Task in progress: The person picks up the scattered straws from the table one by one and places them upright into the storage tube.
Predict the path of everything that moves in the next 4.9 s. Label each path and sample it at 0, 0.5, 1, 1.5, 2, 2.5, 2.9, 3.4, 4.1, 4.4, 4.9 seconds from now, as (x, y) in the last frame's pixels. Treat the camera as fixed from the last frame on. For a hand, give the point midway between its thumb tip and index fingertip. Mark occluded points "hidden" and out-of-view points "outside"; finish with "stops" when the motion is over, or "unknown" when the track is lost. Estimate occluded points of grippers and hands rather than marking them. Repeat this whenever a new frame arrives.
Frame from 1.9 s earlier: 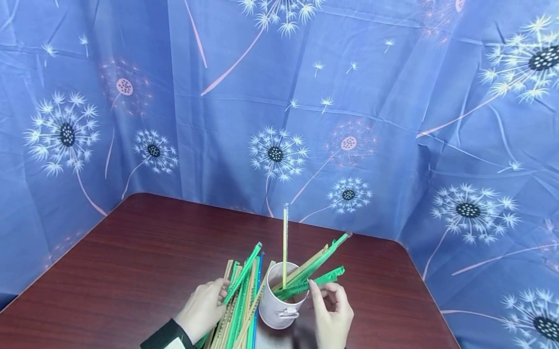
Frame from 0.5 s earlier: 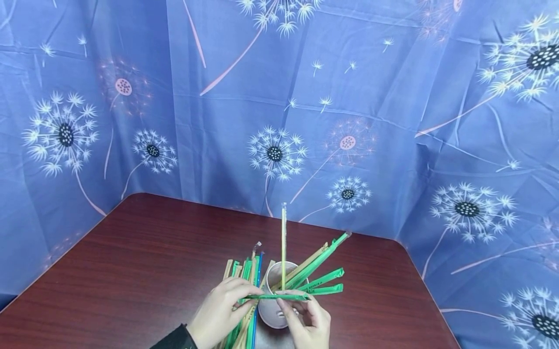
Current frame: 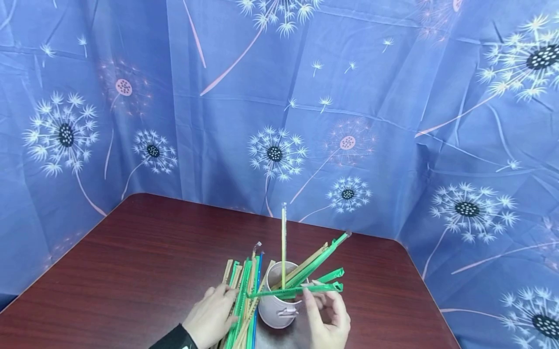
green wrapped straw: (294, 291) (324, 287) (322, 288) (309, 287) stops
tan paper-wrapped straw: hidden (223, 299) (223, 299) (223, 299) (227, 302) (230, 291) (245, 277) (268, 288) (276, 297) (281, 295) (305, 285)
left hand: (242, 304) (227, 305) (227, 306) (225, 307) (225, 307) (232, 295) (245, 287) (261, 293) (265, 299) (259, 295) (249, 300)
right hand: (311, 290) (348, 285) (340, 288) (324, 289) (316, 287) (322, 291) (315, 287) (297, 292) (292, 297) (301, 295) (326, 287)

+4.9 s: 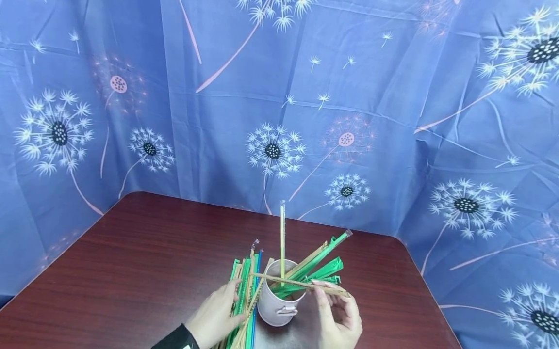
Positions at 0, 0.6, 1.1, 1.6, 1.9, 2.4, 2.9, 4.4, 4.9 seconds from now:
tan paper-wrapped straw: (303, 284) (325, 281) (332, 283) (318, 286) (309, 287) stops
tan paper-wrapped straw: (251, 305) (251, 305) (251, 305) (251, 297) (250, 296) (250, 293) (250, 277) (279, 297) (296, 292)
left hand: (248, 299) (246, 322) (243, 328) (236, 323) (233, 326) (232, 329) (237, 314) (254, 313) (250, 307)
right hand: (325, 286) (353, 286) (363, 285) (343, 282) (325, 283) (323, 285) (330, 290) (300, 289) (320, 287)

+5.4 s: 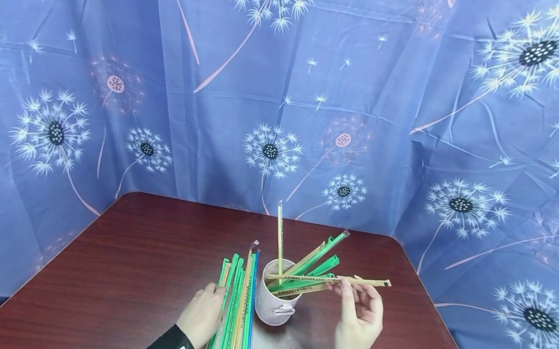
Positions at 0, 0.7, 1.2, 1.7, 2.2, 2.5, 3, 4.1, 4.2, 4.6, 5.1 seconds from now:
tan paper-wrapped straw: (328, 279) (313, 283) (307, 283) stops
tan paper-wrapped straw: (219, 294) (219, 294) (219, 294) (220, 299) (221, 298) (226, 292) (252, 282) (273, 299) (275, 299) (291, 293) (315, 286)
left hand: (229, 300) (224, 305) (224, 305) (223, 307) (221, 309) (226, 302) (248, 294) (261, 301) (259, 301) (245, 296) (228, 312)
right hand: (354, 283) (330, 287) (320, 287) (318, 286) (323, 287) (324, 289) (309, 284) (288, 299) (290, 298) (314, 292) (341, 287)

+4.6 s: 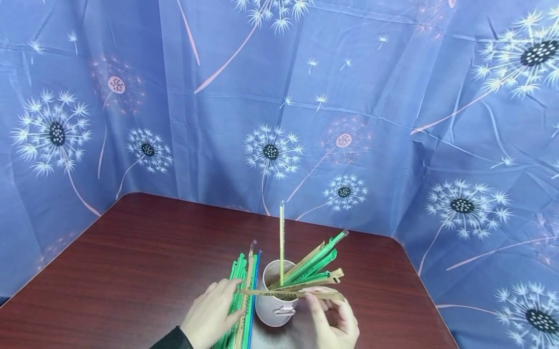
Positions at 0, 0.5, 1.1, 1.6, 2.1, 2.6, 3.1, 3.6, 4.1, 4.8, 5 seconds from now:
tan paper-wrapped straw: (291, 294) (315, 287) (319, 287) (309, 286) (302, 286) (304, 282) (304, 282) (304, 282) (304, 282) hidden hidden
green wrapped straw: hidden (227, 297) (227, 297) (226, 296) (226, 295) (241, 275) (264, 282) (276, 295) (284, 298) (307, 287) (315, 286)
left hand: (245, 297) (229, 312) (225, 315) (224, 314) (225, 309) (233, 302) (249, 298) (257, 303) (259, 306) (236, 306) (233, 309)
right hand: (314, 293) (341, 288) (343, 285) (327, 287) (316, 286) (318, 293) (307, 287) (299, 289) (301, 292) (326, 289) (334, 288)

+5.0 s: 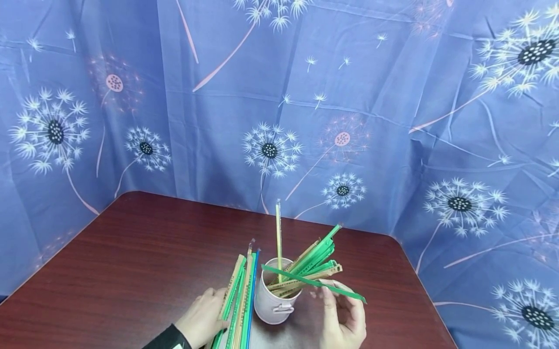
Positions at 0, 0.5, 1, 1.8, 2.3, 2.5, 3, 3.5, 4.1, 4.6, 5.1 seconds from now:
green wrapped straw: (314, 283) (316, 283) (308, 281) (296, 283) stops
tan paper-wrapped straw: (229, 292) (229, 292) (229, 293) (242, 283) (254, 278) (260, 279) (283, 289) (278, 299) (292, 296) (324, 286) (322, 284)
left hand: (232, 307) (228, 312) (229, 307) (234, 309) (243, 307) (248, 305) (255, 311) (258, 313) (249, 325) (241, 335) (236, 325)
right hand: (332, 285) (332, 284) (322, 284) (309, 286) (307, 287) (304, 285) (296, 286) (296, 289) (318, 284) (356, 278) (350, 277)

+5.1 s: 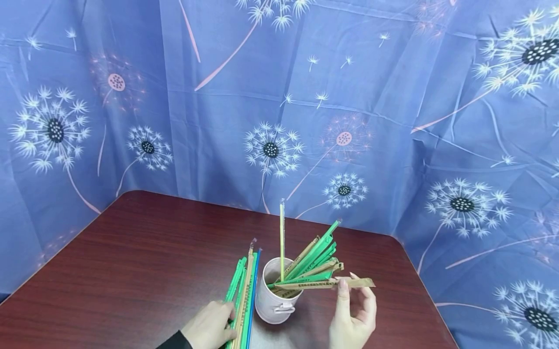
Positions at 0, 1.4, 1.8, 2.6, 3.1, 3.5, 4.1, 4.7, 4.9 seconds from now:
tan paper-wrapped straw: (323, 284) (309, 290) (311, 284) (312, 291) (312, 291) (312, 291) (312, 291) (312, 291) hidden
green wrapped straw: (231, 293) (233, 296) (238, 288) (270, 286) (280, 293) (289, 293) (305, 284) (327, 282) (318, 284)
left hand: (237, 325) (229, 311) (239, 302) (262, 304) (268, 305) (269, 300) (244, 293) (230, 307) (228, 308)
right hand: (351, 278) (317, 293) (309, 293) (298, 293) (301, 290) (304, 294) (328, 285) (347, 284) (337, 285)

